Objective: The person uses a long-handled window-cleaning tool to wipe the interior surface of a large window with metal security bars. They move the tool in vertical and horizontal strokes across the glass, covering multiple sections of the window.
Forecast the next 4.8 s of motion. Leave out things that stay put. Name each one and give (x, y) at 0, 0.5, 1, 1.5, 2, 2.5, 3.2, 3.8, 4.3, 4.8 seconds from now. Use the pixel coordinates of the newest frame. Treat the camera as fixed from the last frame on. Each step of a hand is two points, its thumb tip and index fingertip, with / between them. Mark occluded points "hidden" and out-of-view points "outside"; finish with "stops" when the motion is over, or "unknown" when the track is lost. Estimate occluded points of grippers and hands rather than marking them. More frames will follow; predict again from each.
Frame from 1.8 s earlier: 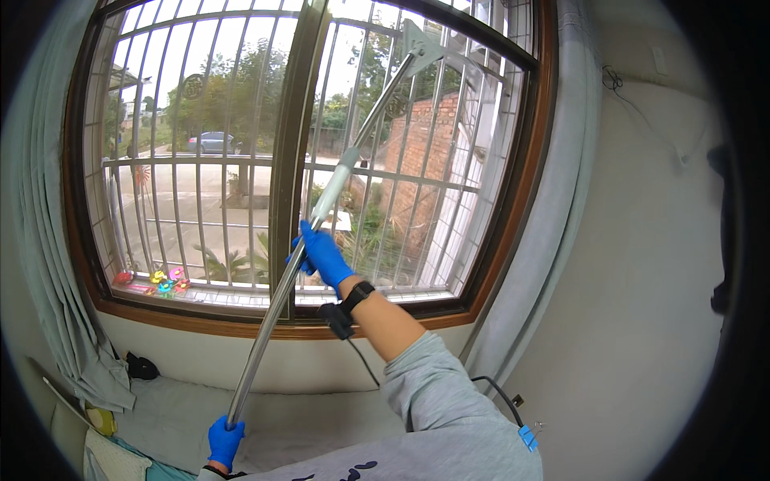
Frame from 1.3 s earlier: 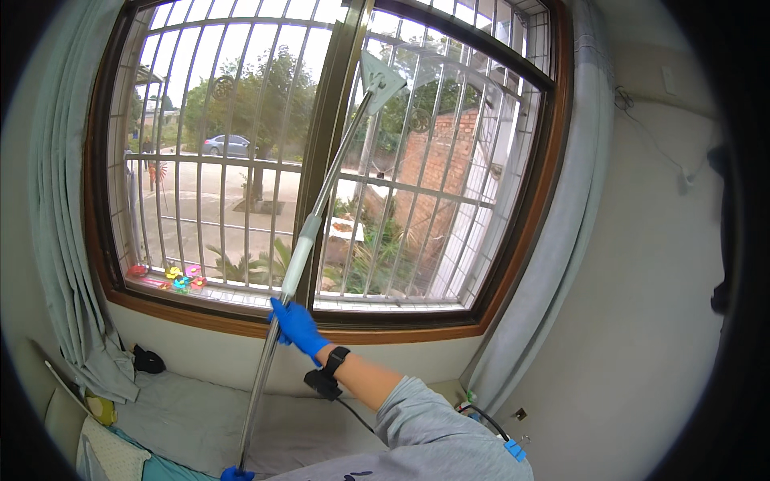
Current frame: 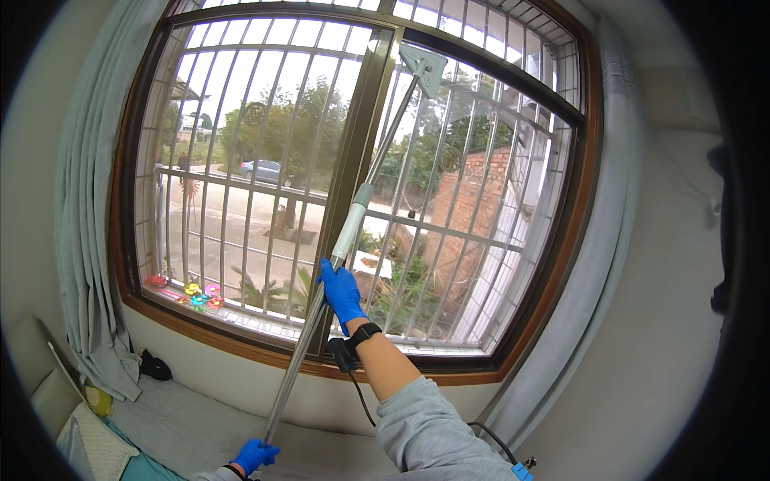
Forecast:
long-handled window cleaner with triangular head: (349, 231) (349, 246) (332, 282) (320, 338) (356, 239) (333, 203) (302, 223) (313, 195) (311, 246) (273, 373)
left hand: (277, 448)/(274, 455) (282, 461)/(277, 468) outside outside (273, 465)/(267, 474) (216, 438)/(211, 443) (192, 444)/(187, 446) (196, 430)/(190, 433) (211, 456)/(206, 460) outside
right hand: (322, 261)/(324, 281) (322, 276)/(328, 295) (303, 314)/(304, 332) (289, 368)/(289, 384) (329, 267)/(327, 291) (300, 228)/(294, 255) (268, 247)/(262, 275) (279, 220)/(273, 247) (277, 273)/(273, 298) (240, 395)/(241, 412)

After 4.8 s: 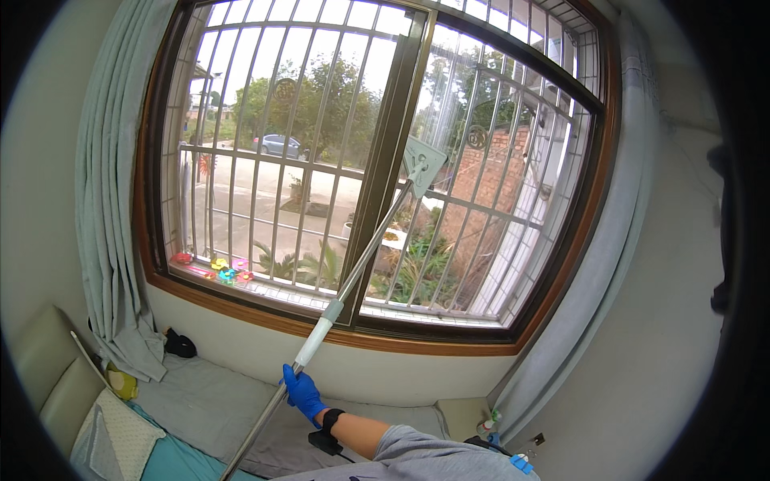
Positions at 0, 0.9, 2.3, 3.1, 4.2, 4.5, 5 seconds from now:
long-handled window cleaner with triangular head: (313, 343) (411, 212) (414, 186) (374, 194) (479, 210) (515, 216) (538, 210)
left hand: outside (288, 429)/(278, 436) (294, 414)/(286, 419) (267, 421)/(260, 424) (363, 412)/(355, 417) (393, 399)/(384, 405) (407, 374)/(397, 378)
right hand: (284, 367)/(283, 384) (385, 235)/(377, 257) (387, 208)/(380, 230) (347, 218)/(341, 242) (461, 230)/(449, 247) (495, 232)/(484, 247) (516, 219)/(504, 233)

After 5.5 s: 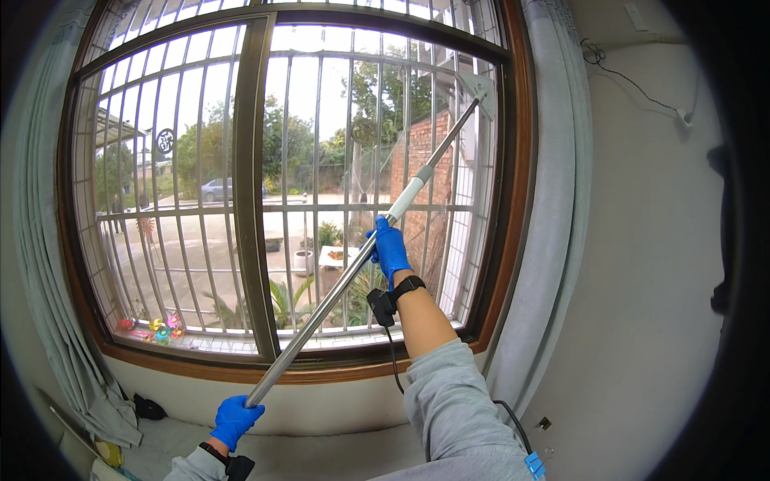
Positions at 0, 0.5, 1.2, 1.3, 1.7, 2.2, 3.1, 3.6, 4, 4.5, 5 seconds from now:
long-handled window cleaner with triangular head: (405, 198) (425, 182) (436, 193) (436, 191) (411, 205) (410, 208) (393, 303) (374, 361) (383, 319) (398, 253) (394, 295)
left hand: (262, 409)/(256, 411) (307, 404)/(299, 406) (333, 420)/(325, 426) (334, 416)/(327, 423) (311, 428)/(303, 432) (317, 432)/(311, 439) (261, 466)/(251, 466) outside outside (277, 456)/(266, 459) (263, 468)/(253, 470)
right hand: (381, 215)/(369, 236) (404, 200)/(395, 220) (416, 213)/(409, 233) (418, 209)/(411, 229) (389, 229)/(382, 249) (389, 232)/(381, 254) (366, 322)/(359, 340) (347, 378)/(339, 395) (358, 337)/(348, 355) (373, 275)/(367, 296) (369, 314)/(359, 334)

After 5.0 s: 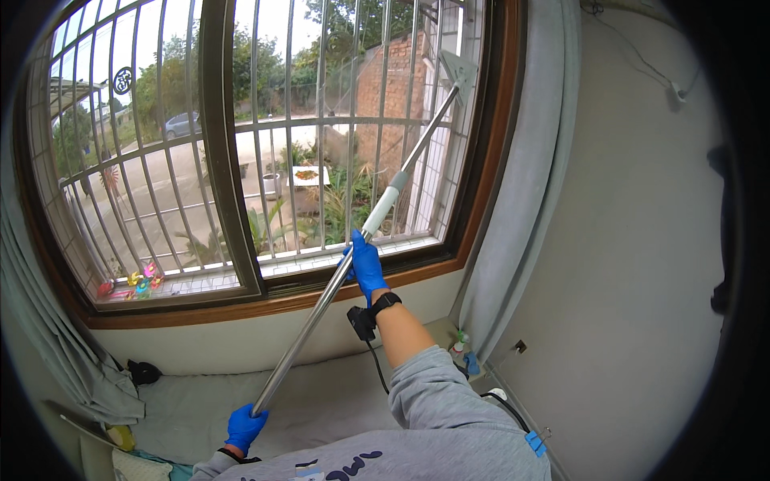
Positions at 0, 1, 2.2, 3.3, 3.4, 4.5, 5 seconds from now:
long-handled window cleaner with triangular head: (380, 209) (341, 318) (191, 394) (182, 319) (179, 312) (193, 336) (204, 388)
left hand: (267, 413)/(258, 416) (203, 450)/(196, 450) unknown
right hand: (356, 231)/(347, 253) (319, 329)/(309, 345) (164, 408)/(164, 423) (142, 356)/(151, 376) (141, 348)/(148, 369) (162, 372)/(173, 394) (185, 412)/(198, 428)

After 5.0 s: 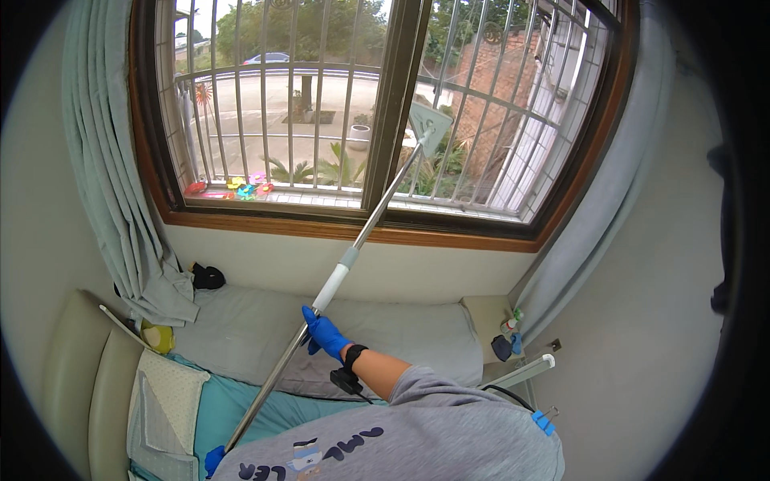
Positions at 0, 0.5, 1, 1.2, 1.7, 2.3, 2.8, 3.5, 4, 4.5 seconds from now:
long-handled window cleaner with triangular head: (331, 286) (329, 314) (347, 273) (355, 247) (386, 168) (423, 71) (420, 55) (421, 64) (438, 68) (460, 74)
right hand: (304, 307)/(303, 328) (303, 332)/(300, 348) (321, 293)/(319, 319) (329, 269)/(326, 295) (365, 191)/(355, 218) (400, 87)/(387, 116) (392, 71)/(381, 100) (399, 85)/(390, 111) (418, 89)/(409, 112) (441, 92)/(430, 115)

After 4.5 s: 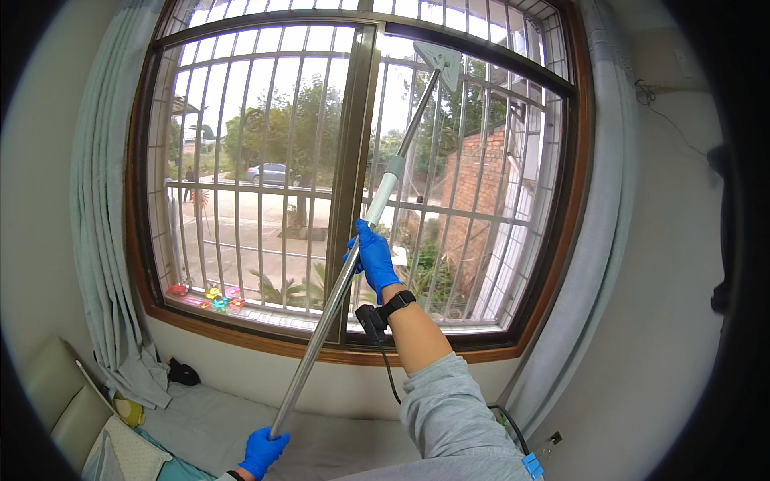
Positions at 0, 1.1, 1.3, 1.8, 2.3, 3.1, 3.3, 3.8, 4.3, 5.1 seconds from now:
long-handled window cleaner with triangular head: (381, 198) (407, 312) (432, 363) (501, 439) (488, 438) (374, 425) (315, 428) (228, 433) (197, 426) (189, 428)
sliding mesh window screen: (244, 183) (244, 183) (244, 183) (244, 183) (244, 183) (244, 183) (244, 183) (243, 207) (255, 199) (287, 199)
left hand: (288, 437)/(281, 442) (262, 478)/(252, 480) (241, 477)/(231, 475) (245, 458)/(240, 453) (253, 470)/(249, 461) (373, 448)/(363, 441) (329, 448)/(318, 444) (246, 447)/(244, 450) (212, 439)/(212, 441) (210, 441)/(209, 446)
right hand: (360, 221)/(353, 244) (379, 335)/(366, 352) (436, 359)/(417, 361) (513, 427)/(501, 431) (501, 427)/(488, 430) (386, 422)/(378, 409) (377, 361)/(372, 350) (357, 286)/(350, 273) (358, 266)/(352, 261) (410, 273)/(402, 266)

